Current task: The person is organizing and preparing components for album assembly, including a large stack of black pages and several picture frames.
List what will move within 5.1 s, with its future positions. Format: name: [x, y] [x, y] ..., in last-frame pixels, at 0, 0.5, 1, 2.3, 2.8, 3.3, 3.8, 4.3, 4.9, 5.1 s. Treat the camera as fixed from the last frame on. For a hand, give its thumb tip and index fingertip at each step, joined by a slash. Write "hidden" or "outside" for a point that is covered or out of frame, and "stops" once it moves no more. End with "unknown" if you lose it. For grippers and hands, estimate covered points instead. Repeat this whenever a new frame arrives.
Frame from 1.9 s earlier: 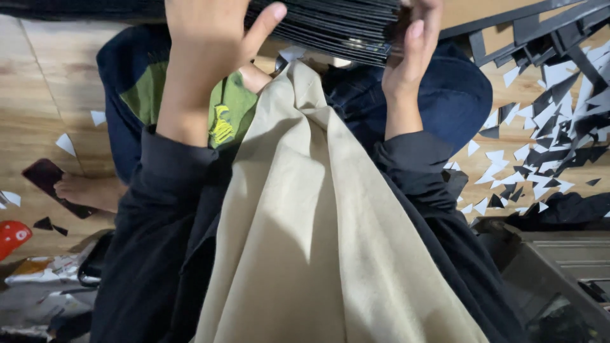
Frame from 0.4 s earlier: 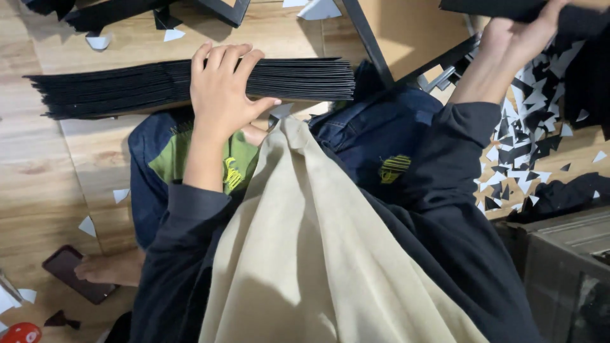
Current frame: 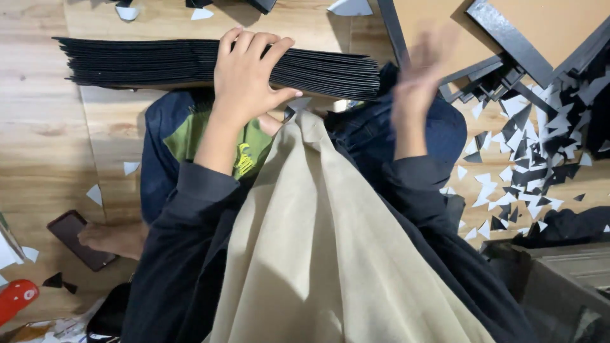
thick stack of black-edged album boards: [217, 66] [233, 69] [236, 70] outside outside outside hidden hidden hidden hidden
bundle of black-edged tan album boards: [496, 33] [496, 33] [496, 33] [496, 33] [496, 33] [496, 33] [479, 21] [478, 32] [475, 38] [425, 44]
left hand: [301, 93]/[290, 42] [159, 96]/[118, 42] [154, 97]/[136, 73] unknown
right hand: [439, 78]/[465, 39] [338, 104]/[360, 47] [331, 102]/[349, 49] outside outside outside [568, 16]/[583, 21] [546, 28]/[564, 35] [529, 35]/[547, 41] [443, 76]/[449, 69]

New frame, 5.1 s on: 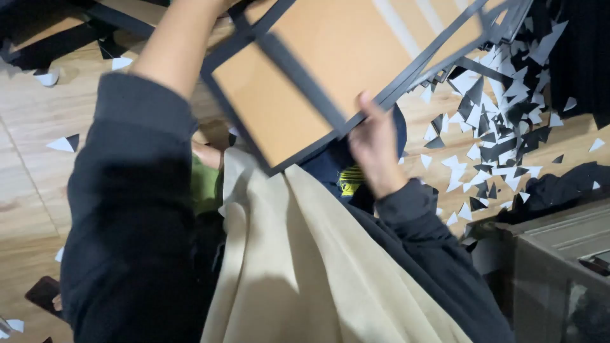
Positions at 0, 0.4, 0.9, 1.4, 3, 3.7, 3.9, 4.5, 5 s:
bundle of black-edged tan album boards: [343, 57] [304, 76] [192, 74] [157, 110] [145, 88] [158, 85] [158, 88] [163, 100] [155, 99]
right hand: [360, 90]/[370, 78] [275, 148]/[283, 166] [275, 136]/[281, 109] [301, 114]/[350, 57] [330, 28]/[337, 12] unknown

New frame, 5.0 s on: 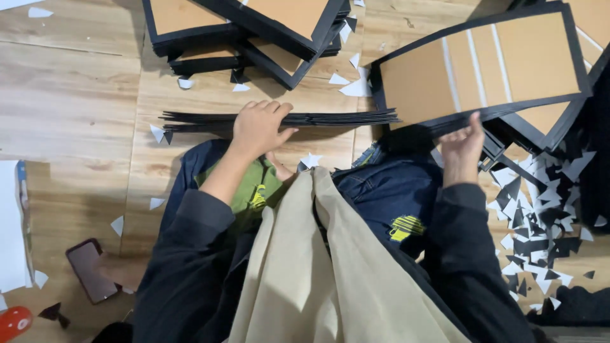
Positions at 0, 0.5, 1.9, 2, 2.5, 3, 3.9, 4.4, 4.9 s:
bundle of black-edged tan album boards: [278, 119] [274, 132] [264, 121] [270, 112] [275, 100] [279, 117] [291, 128] [291, 137] [293, 130]
thin bundle of black-edged tan album boards: [562, 86] [562, 86] [562, 86] [562, 86] [562, 86] [562, 86] [562, 86] [562, 86] [536, 133]
left hand: [293, 132]/[290, 110] [278, 149]/[278, 133] [282, 138]/[274, 96] [284, 129]/[271, 88] [254, 113]/[246, 87] [268, 135]/[256, 89] [162, 127]/[168, 115] [191, 103]/[190, 109] [321, 146]/[304, 115]
right hand: [475, 109]/[466, 121] [493, 84]/[531, 99] [324, 156]/[332, 112] [335, 147]/[347, 111] [365, 135]/[380, 113] [365, 145]/[401, 110] [369, 147]/[391, 127] [372, 154]/[389, 132] [556, 122]/[578, 123]

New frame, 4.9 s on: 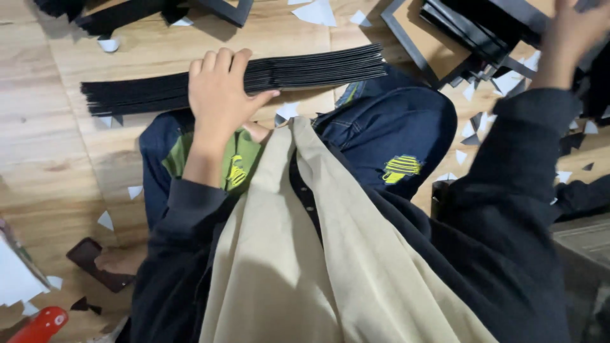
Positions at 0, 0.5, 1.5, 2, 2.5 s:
bundle of black-edged tan album boards: [238, 78] [238, 74] [228, 79] [228, 86] [228, 86]
thin bundle of black-edged tan album boards: [543, 11] [546, 13] hidden hidden [269, 48]
left hand: [278, 91]/[247, 54] [280, 83]/[245, 49] [271, 92]/[239, 53] [279, 89]/[252, 53] [275, 93]/[210, 62]
right hand: outside [556, 25]/[590, 36] unknown

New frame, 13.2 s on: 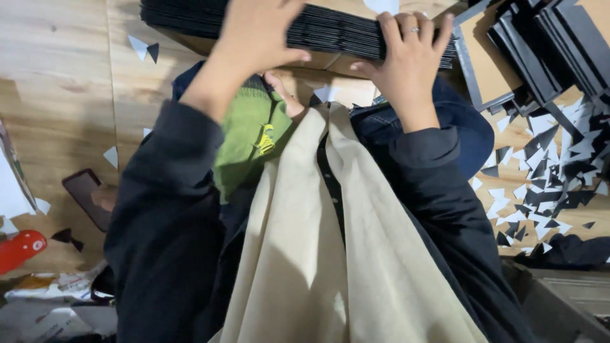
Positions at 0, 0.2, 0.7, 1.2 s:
bundle of black-edged tan album boards: [300, 29] [313, 33] [295, 42] [300, 35]
right hand: [350, 62]/[384, 18] [390, 70]/[425, 28] [391, 82]/[431, 27] [387, 74]/[414, 43]

